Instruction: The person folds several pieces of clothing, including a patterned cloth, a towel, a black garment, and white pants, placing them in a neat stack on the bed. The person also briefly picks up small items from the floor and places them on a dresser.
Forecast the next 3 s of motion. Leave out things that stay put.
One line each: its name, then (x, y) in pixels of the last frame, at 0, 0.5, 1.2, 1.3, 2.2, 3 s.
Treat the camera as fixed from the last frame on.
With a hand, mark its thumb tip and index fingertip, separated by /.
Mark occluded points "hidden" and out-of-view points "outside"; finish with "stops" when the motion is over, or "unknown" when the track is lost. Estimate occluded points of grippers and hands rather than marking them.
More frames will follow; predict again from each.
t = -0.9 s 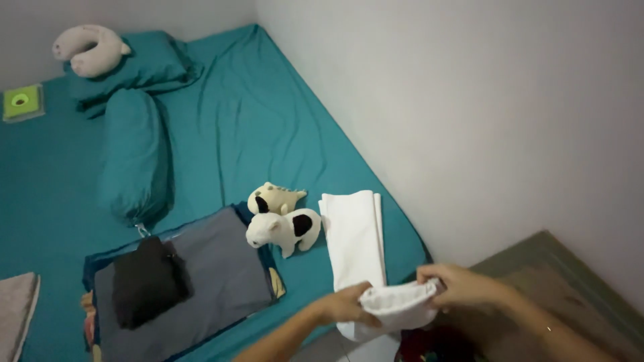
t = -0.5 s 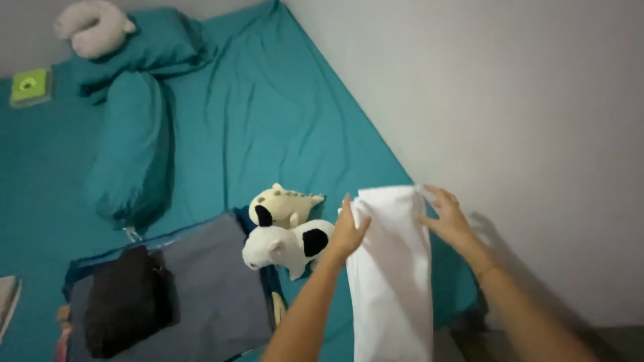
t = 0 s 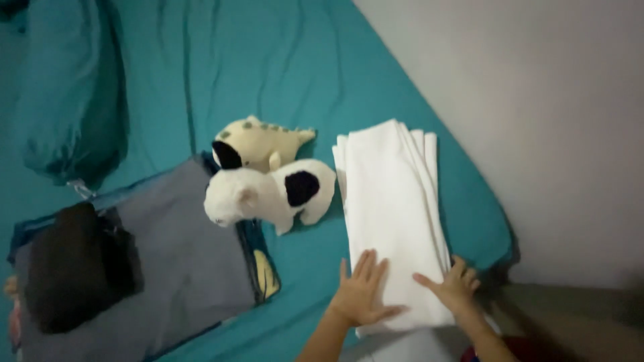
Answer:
white pants: (392, 229) (402, 248) (401, 228) (399, 226) (279, 321) (123, 252)
left hand: (392, 304)/(381, 262) (385, 338)/(389, 313) (372, 231)/(356, 209) (373, 231)/(353, 213) outside/(261, 352) (89, 261)/(80, 265)
right hand: (416, 278)/(459, 260) (436, 314)/(434, 311) (417, 233)/(460, 218) (418, 236)/(461, 221) unknown

